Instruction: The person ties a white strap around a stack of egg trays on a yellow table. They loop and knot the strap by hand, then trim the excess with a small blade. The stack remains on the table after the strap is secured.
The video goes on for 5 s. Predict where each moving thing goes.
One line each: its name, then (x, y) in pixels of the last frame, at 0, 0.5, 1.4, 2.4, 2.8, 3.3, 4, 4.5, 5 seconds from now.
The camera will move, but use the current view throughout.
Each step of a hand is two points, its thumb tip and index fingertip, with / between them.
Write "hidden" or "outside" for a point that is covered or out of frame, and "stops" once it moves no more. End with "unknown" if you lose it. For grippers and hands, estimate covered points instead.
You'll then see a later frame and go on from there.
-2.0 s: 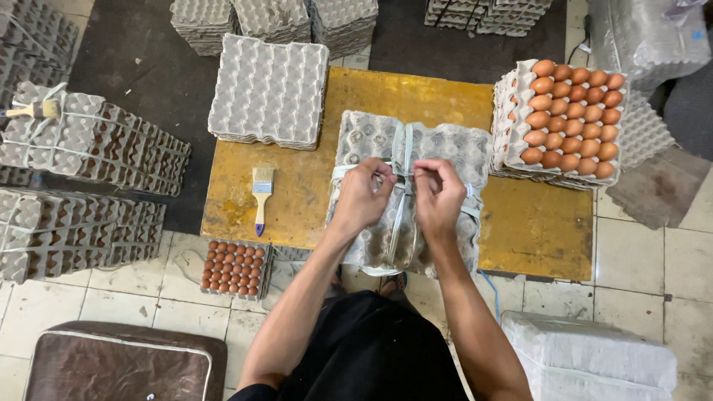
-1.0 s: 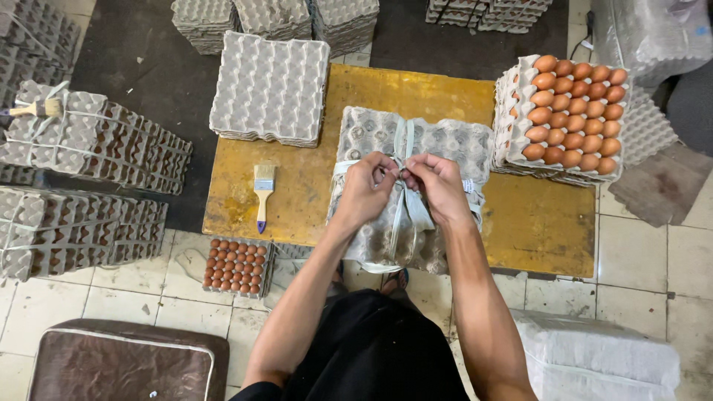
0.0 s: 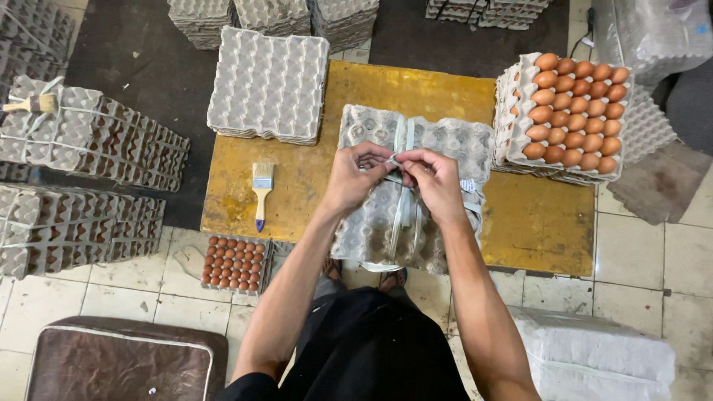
left hand: (396, 169)/(395, 154) (388, 160)/(394, 151) (390, 157)/(396, 158) (386, 157)/(389, 155) (382, 155)/(385, 155) (385, 153)/(382, 157) (388, 157)/(388, 158) stops
right hand: (407, 164)/(397, 158) (389, 167)/(395, 158) (403, 154)/(399, 144) (404, 149)/(401, 146) (403, 149)/(400, 147) (385, 161)/(391, 156) (392, 160)/(396, 155) (394, 155)/(397, 141) (394, 159)/(395, 152)

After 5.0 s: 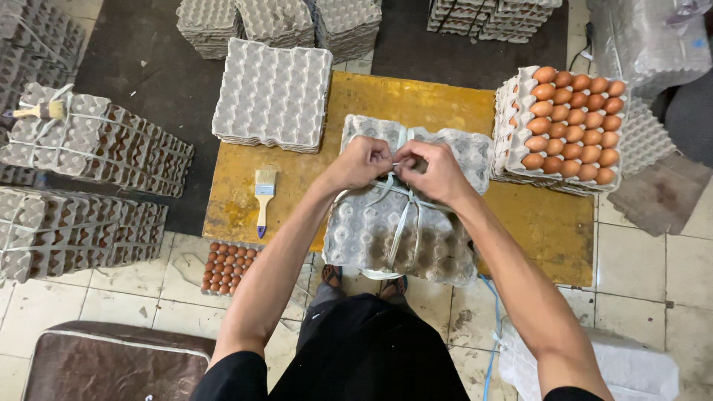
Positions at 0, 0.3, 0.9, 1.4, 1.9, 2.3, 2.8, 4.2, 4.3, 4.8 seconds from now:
right hand: (394, 169)/(395, 162) (392, 174)/(398, 169) (393, 180)/(404, 173) (401, 171)/(406, 157) (398, 178)/(402, 164) (395, 171)/(399, 162) (396, 176)/(396, 169) (395, 180)/(400, 172) (396, 181)/(399, 174) (400, 178)/(400, 178)

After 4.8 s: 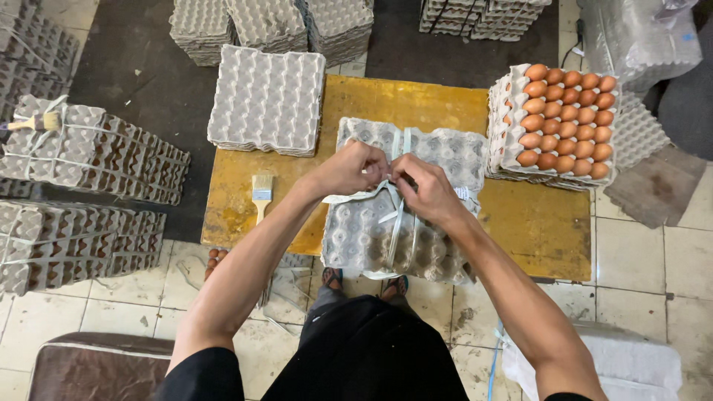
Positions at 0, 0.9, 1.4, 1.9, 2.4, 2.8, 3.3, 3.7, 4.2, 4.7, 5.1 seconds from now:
left hand: (380, 177)/(382, 179) (389, 179)/(389, 176) (388, 175)/(388, 177) (379, 183)/(392, 179) (381, 178)/(390, 177) (374, 159)/(376, 158) (383, 163)/(386, 155) (381, 168)/(378, 167) (380, 172)/(376, 174) (378, 177)/(379, 182) (381, 170)/(383, 170)
right hand: (396, 177)/(395, 177) (399, 174)/(401, 167) (397, 175)/(395, 171) (394, 183)/(397, 176) (397, 179)/(398, 175) (410, 163)/(409, 159) (393, 162)/(389, 158) (391, 169)/(391, 167) (390, 169)/(394, 170) (393, 176)/(397, 174) (395, 171)/(395, 166)

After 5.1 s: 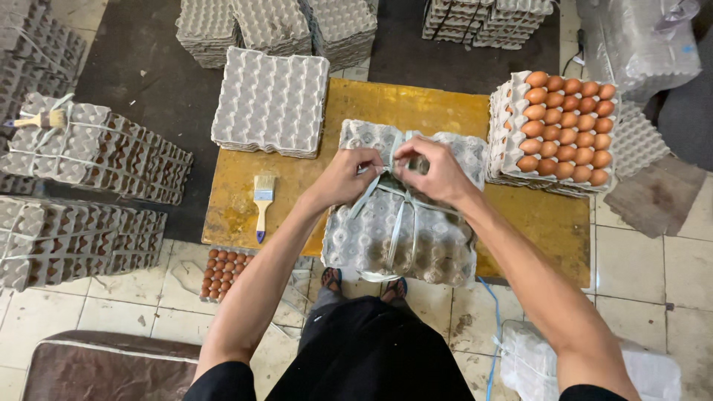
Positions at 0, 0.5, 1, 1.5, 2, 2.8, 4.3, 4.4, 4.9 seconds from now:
right hand: (396, 173)/(396, 168) (386, 178)/(391, 171) (384, 185)/(390, 179) (393, 177)/(396, 170) (393, 174)/(399, 166) (392, 182)/(396, 175) (392, 181)/(395, 178) (392, 184)/(395, 179) (389, 173)/(393, 163)

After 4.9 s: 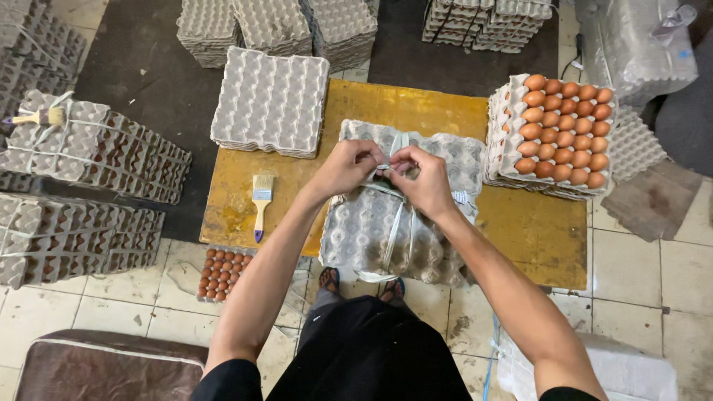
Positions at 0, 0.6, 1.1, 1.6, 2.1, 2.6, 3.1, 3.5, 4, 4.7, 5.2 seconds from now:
left hand: (381, 162)/(383, 164) (380, 175)/(379, 175) (382, 175)/(382, 175) (378, 171)/(380, 170) (379, 173)/(384, 176) (383, 169)/(389, 165) (378, 162)/(381, 159) (381, 177)/(384, 173) (381, 175)/(379, 175) (381, 171)/(385, 169) (385, 176)/(385, 176)
right hand: (387, 174)/(390, 164) (389, 180)/(389, 169) (385, 173)/(386, 164) (386, 173)/(387, 172) (384, 176)/(392, 172) (393, 166)/(396, 165) (387, 170)/(393, 168) (389, 172)/(391, 172) (387, 178)/(394, 176) (384, 174)/(391, 170) (386, 180)/(392, 179)

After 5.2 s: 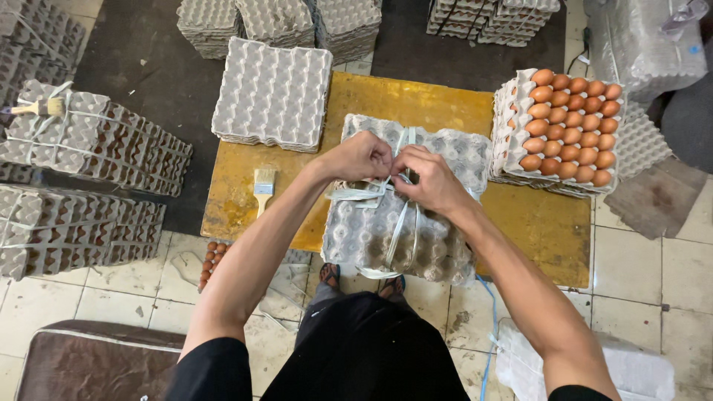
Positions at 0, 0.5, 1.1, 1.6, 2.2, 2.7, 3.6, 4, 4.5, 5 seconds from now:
right hand: (390, 177)/(396, 175) (392, 179)/(397, 172) (392, 173)/(399, 172) (393, 171)/(397, 165) (392, 173)/(403, 175) (391, 167)/(395, 166) (400, 161)/(396, 159) (395, 168)/(392, 158) (393, 173)/(383, 169) (395, 170)/(396, 160)

